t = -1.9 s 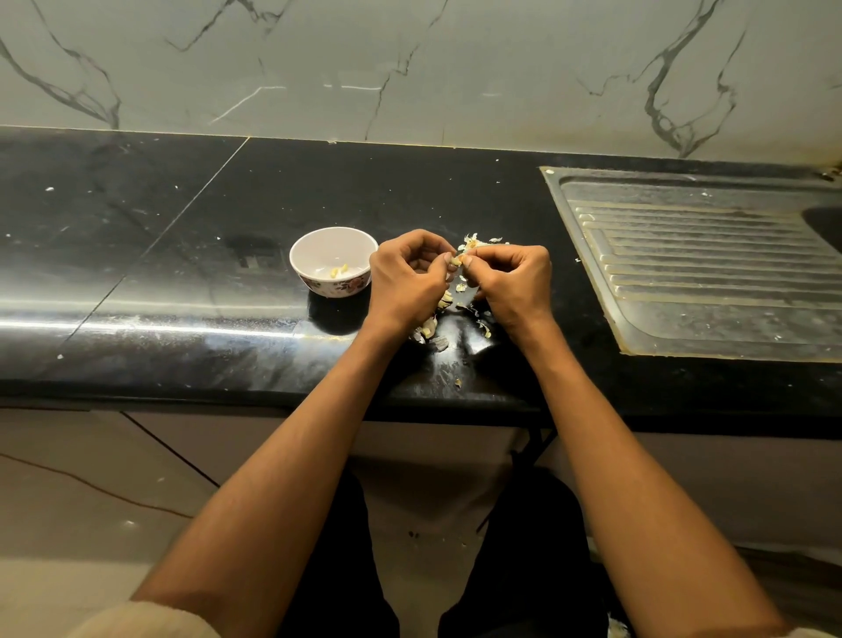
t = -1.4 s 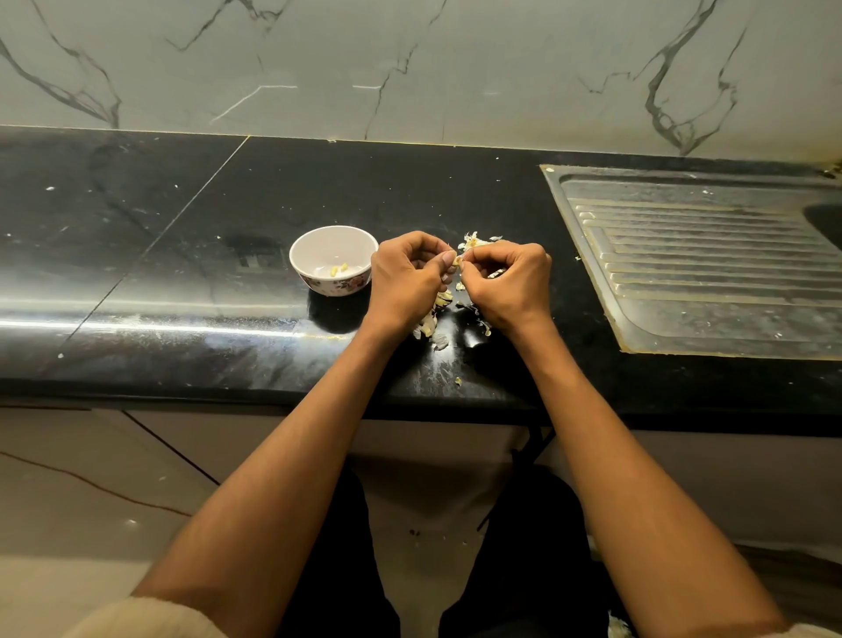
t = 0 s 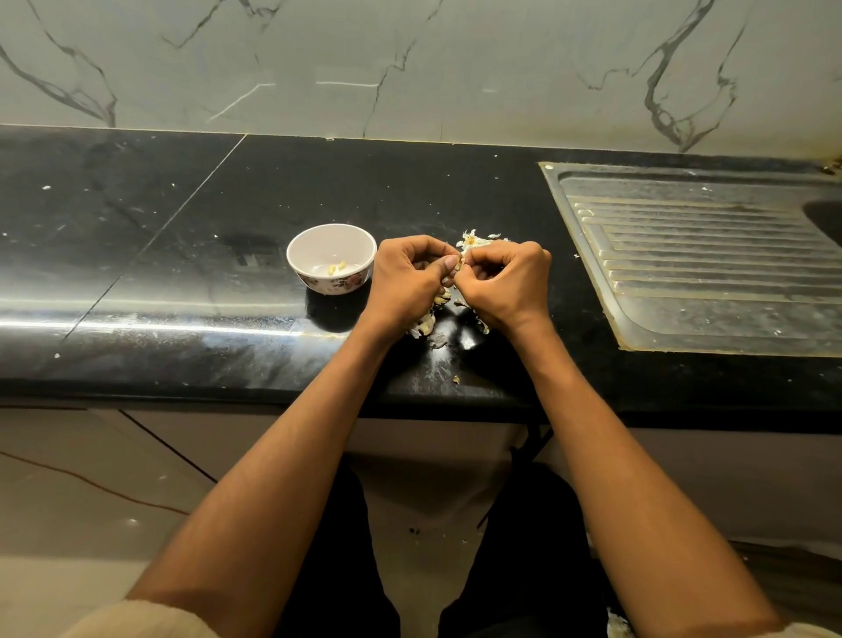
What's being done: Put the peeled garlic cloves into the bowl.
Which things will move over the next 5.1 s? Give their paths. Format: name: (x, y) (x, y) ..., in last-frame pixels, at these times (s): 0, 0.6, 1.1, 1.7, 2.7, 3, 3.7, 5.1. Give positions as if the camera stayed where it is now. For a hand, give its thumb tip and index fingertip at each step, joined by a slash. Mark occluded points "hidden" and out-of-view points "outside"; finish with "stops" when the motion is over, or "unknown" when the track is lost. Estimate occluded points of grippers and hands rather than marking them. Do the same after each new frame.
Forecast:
right hand: (461, 265)/(463, 275) (469, 258)/(465, 259) (476, 249)/(471, 246) (480, 251)/(483, 250) (461, 264)/(459, 260) stops

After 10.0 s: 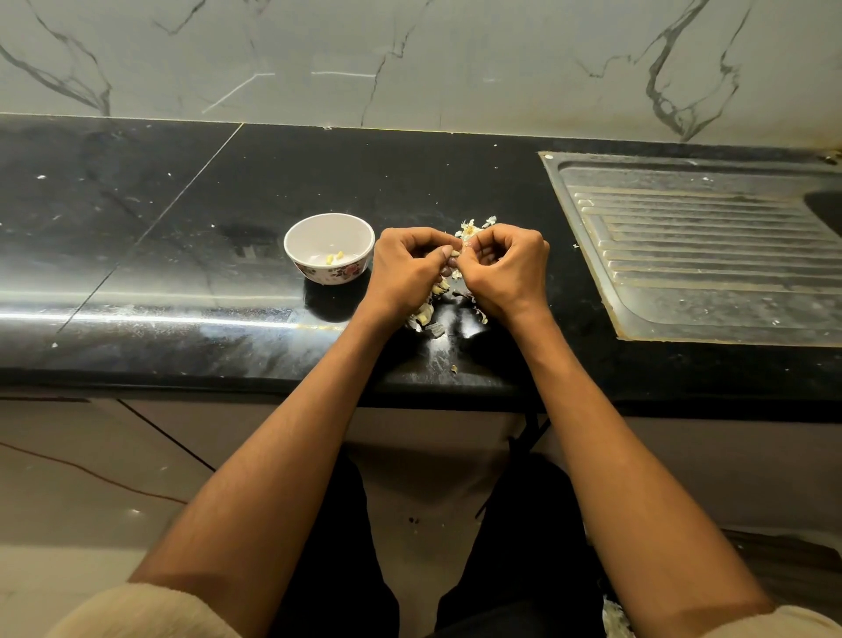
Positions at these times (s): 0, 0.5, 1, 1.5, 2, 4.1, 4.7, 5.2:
garlic clove: (454, 253) (449, 249) (455, 252) (450, 248) (452, 250) (331, 257) hidden hidden
left hand: (442, 253)/(457, 250) (451, 250)/(458, 239) (457, 256)/(454, 248) (452, 259)/(449, 246) (448, 258)/(445, 248) (432, 252)/(429, 236) (423, 219)/(446, 232) (433, 229)/(446, 237)
right hand: (463, 250)/(464, 257) (490, 223)/(486, 260) (493, 257)/(472, 237) (452, 247)/(458, 246) (450, 256)/(458, 250) (366, 222)/(351, 207) (456, 280)/(450, 263) (454, 286)/(447, 282)

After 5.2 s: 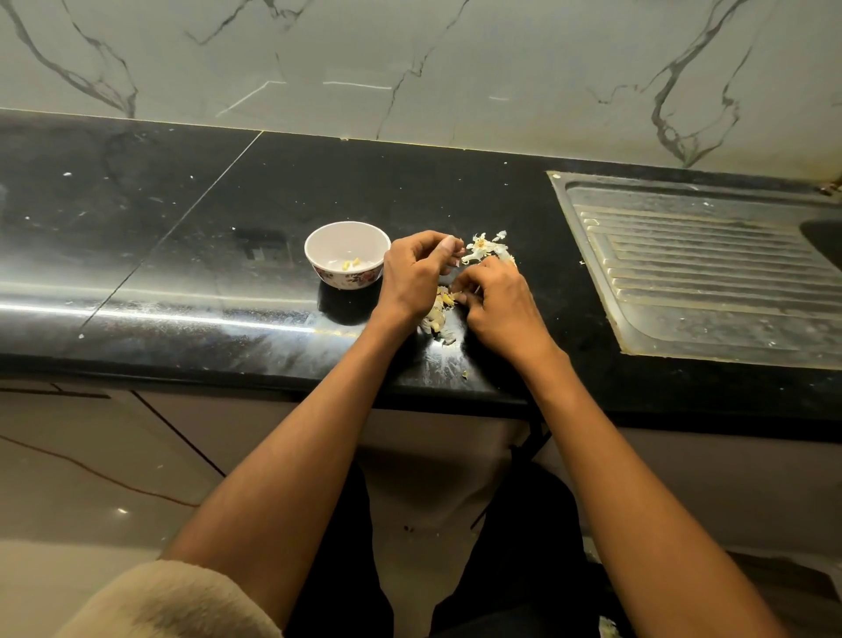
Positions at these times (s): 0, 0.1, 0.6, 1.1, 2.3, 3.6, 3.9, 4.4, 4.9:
garlic clove: hidden hidden hidden hidden (433, 311) (461, 283) (467, 284) (470, 281) (454, 286)
left hand: (448, 241)/(460, 249) (451, 245)/(462, 251) (456, 250)/(463, 254) (453, 248)/(462, 255) (418, 230)/(447, 238) (456, 283)/(455, 282) (468, 289)/(460, 277) (465, 289)/(458, 283) (457, 287)/(453, 280)
right hand: (465, 296)/(458, 292) (467, 294)/(463, 291) (466, 291)/(463, 283) (469, 288)/(462, 282) (437, 323)/(435, 305) (455, 289)/(462, 278) (464, 285)/(470, 274) (474, 281)/(477, 278) (502, 255)/(501, 243)

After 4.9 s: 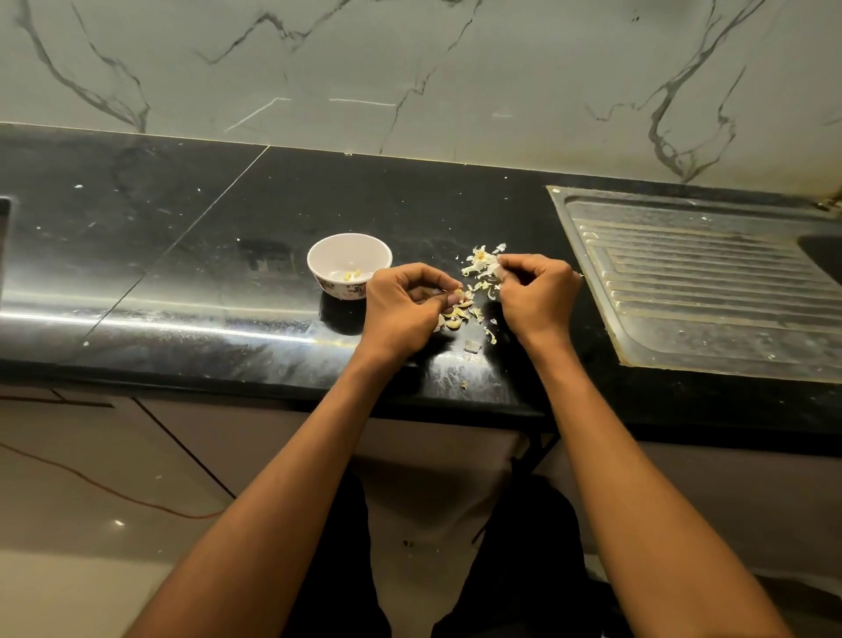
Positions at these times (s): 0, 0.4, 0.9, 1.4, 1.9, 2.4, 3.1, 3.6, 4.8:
garlic clove: (454, 297) (450, 293) (447, 281) (448, 283) (448, 283) (448, 283) (448, 285) (447, 283) (462, 293)
left hand: (457, 298)/(453, 291) (453, 293)/(448, 289) (444, 285)/(438, 283) (445, 285)/(439, 284) (445, 286)/(439, 287) (445, 285)/(439, 286) (446, 287)/(440, 286) (446, 286)/(440, 285) (452, 293)/(452, 290)
right hand: (502, 267)/(501, 255) (504, 268)/(494, 258) (485, 294)/(464, 279) (499, 301)/(473, 305) (504, 312)/(481, 318) (500, 317)/(481, 324) (500, 305)/(474, 286) (490, 312)/(461, 303) (460, 302)/(465, 298)

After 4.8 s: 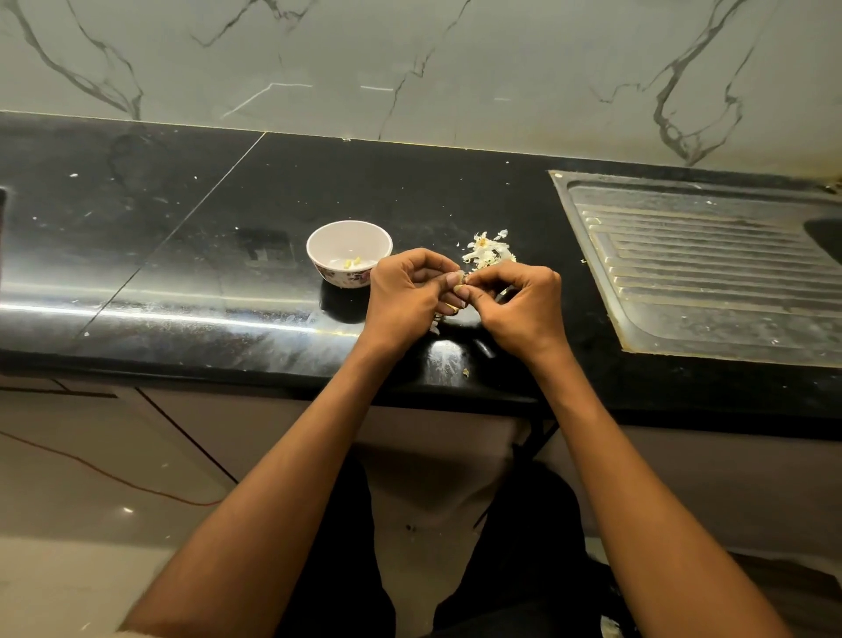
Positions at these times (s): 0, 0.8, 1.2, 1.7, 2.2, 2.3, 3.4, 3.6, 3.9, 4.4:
garlic clove: (463, 280) (488, 271) (490, 272) (482, 273) (469, 257) (463, 252) (459, 252) (457, 252) (454, 261) (457, 260)
left hand: (453, 280)/(453, 277) (456, 251)/(478, 248) (473, 256)/(480, 240) (453, 270)/(471, 246) (439, 262)/(453, 241) (430, 272)/(448, 241) (448, 254)/(458, 253) stops
right hand: (462, 289)/(466, 285) (489, 273)/(496, 273) (490, 273)/(497, 274) (484, 276)/(490, 274) (474, 257)/(478, 258) (467, 253)/(469, 255) (462, 255)/(469, 257) (461, 257)/(467, 258) (458, 265)/(460, 265) (460, 261)/(463, 265)

